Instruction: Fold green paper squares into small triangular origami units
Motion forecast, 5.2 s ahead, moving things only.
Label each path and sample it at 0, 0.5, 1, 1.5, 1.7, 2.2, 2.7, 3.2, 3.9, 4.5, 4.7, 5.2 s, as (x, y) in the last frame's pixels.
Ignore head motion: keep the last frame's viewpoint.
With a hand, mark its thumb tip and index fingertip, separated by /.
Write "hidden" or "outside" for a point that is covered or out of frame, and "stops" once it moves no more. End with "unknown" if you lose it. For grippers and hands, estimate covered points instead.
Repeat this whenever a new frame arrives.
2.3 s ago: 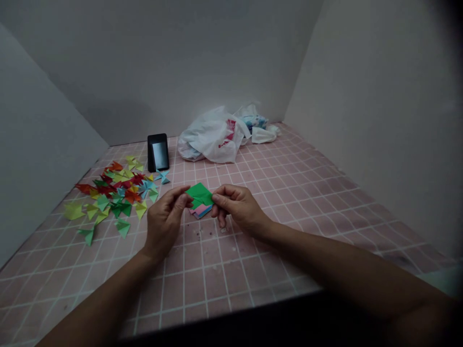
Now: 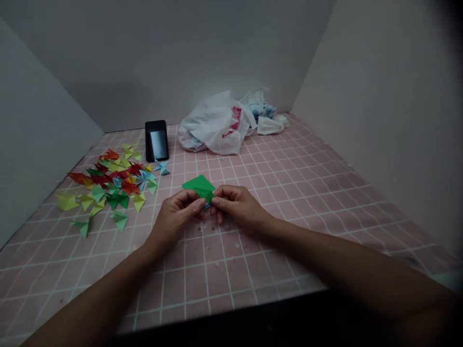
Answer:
folded green origami paper: (206, 197) (209, 200) (207, 200) (208, 200) (210, 200) (210, 201) (205, 205) (210, 197) (210, 196) (213, 208) (210, 209) (210, 203)
left hand: (206, 200)/(204, 204) (208, 203)/(203, 203) (205, 197)/(201, 197) (201, 198)/(204, 194) (206, 203)/(205, 193) (205, 201)/(205, 198) (203, 197)/(202, 201) (210, 204)/(204, 196) (209, 204)/(201, 197) (201, 202)/(206, 205) (201, 202)/(204, 202) (205, 199)/(207, 205)
right hand: (207, 200)/(213, 206) (209, 201)/(215, 203) (210, 198)/(214, 204) (211, 197)/(214, 204) (213, 194)/(216, 203) (212, 195)/(216, 205) (208, 201)/(210, 195) (212, 197)/(218, 198) (210, 201)/(217, 200) (212, 199)/(214, 199) (210, 204)/(213, 198) (212, 200)/(216, 194)

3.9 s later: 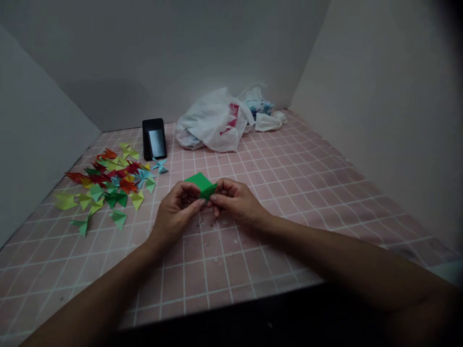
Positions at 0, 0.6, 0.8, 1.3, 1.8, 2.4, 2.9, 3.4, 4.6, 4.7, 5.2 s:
folded green origami paper: (208, 193) (210, 204) (208, 205) (208, 200) (206, 199) (206, 199) (205, 203) (205, 200) (207, 213) (207, 210) (205, 194)
left hand: (207, 201)/(199, 194) (198, 199)/(203, 202) (199, 198)/(201, 199) (202, 196)/(204, 202) (201, 196)/(203, 201) (203, 198)/(203, 199) (204, 199)/(201, 200) (204, 198)/(201, 198) (206, 199)/(202, 206) (204, 197)/(201, 203) (200, 196)/(193, 199)
right hand: (208, 198)/(214, 197) (209, 195)/(211, 195) (207, 200)/(211, 195) (209, 197)/(213, 191) (209, 197)/(211, 191) (208, 199)/(209, 193) (206, 204)/(210, 197) (207, 201)/(210, 198) (203, 205)/(212, 208) (203, 205)/(212, 208) (208, 197)/(206, 184)

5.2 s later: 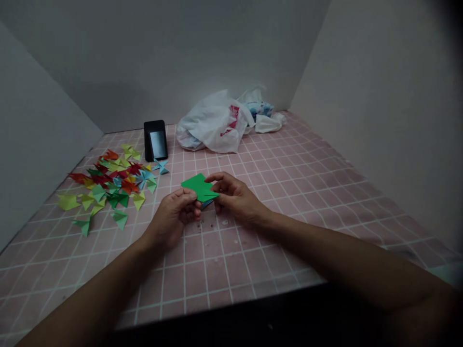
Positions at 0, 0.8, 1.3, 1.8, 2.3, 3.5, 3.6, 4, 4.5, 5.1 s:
left hand: (201, 196)/(194, 199) (206, 198)/(201, 201) (203, 196)/(202, 202) (208, 200)/(207, 201) (207, 203)/(202, 199) (206, 200)/(201, 202) (205, 201)/(202, 202) (203, 202)/(203, 201) (210, 205)/(210, 201) (201, 197)/(203, 203)
right hand: (209, 197)/(206, 184) (208, 195)/(213, 201) (207, 196)/(211, 199) (207, 202)/(215, 204) (208, 203)/(212, 198) (208, 202)/(212, 201) (207, 202)/(213, 202) (208, 204)/(211, 210) (210, 198)/(211, 204) (209, 194)/(213, 198)

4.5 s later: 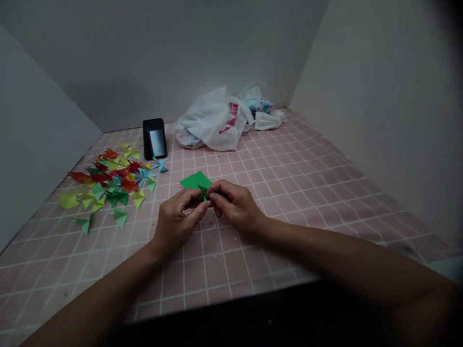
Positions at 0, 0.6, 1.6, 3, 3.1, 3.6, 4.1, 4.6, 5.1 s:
left hand: (208, 203)/(209, 198) (200, 194)/(202, 201) (208, 201)/(204, 197) (202, 200)/(196, 194) (202, 200)/(197, 192) (207, 200)/(202, 197) (206, 198)/(202, 200) (201, 201)/(202, 205) (206, 206)/(211, 203)
right hand: (209, 195)/(209, 202) (208, 191)/(212, 196) (206, 200)/(214, 200) (204, 198)/(211, 197) (205, 200)/(211, 200) (208, 194)/(216, 195) (206, 199)/(213, 198) (207, 201)/(211, 204) (207, 198)/(212, 205)

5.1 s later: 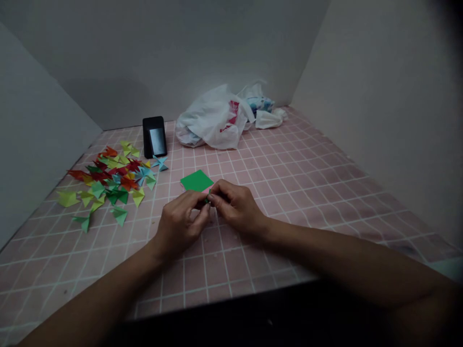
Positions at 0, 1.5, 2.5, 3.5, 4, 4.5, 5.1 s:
folded green origami paper: (208, 200) (204, 190) (208, 191) (203, 202) (200, 203) (201, 194) (200, 200)
left hand: (207, 204)/(211, 201) (204, 193)/(200, 198) (207, 196)/(205, 202) (205, 194)/(201, 201) (202, 194)/(198, 203) (208, 196)/(200, 207) (200, 189)/(198, 207)
right hand: (208, 197)/(212, 203) (214, 178)/(214, 191) (206, 195)/(214, 200) (207, 204)/(212, 209) (200, 204)/(208, 209) (201, 200)/(212, 210) (201, 201)/(211, 214)

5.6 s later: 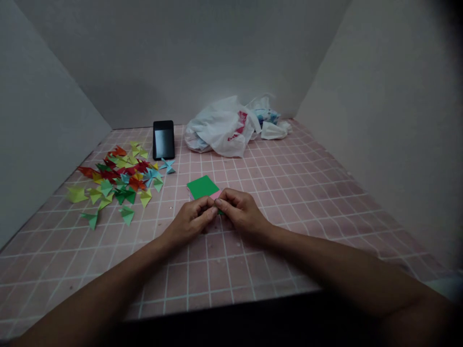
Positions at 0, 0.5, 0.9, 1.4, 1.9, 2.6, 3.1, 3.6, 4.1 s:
folded green origami paper: (218, 209) (217, 205) (213, 199) (214, 202) (215, 201) (214, 207) stops
left hand: (220, 209)/(214, 218) (217, 204)/(211, 216) (212, 198)/(210, 210) (214, 200)/(209, 214) (216, 204)/(211, 206) stops
right hand: (214, 201)/(222, 211) (215, 195)/(219, 211) (213, 200)/(217, 203) (212, 203)/(219, 204) stops

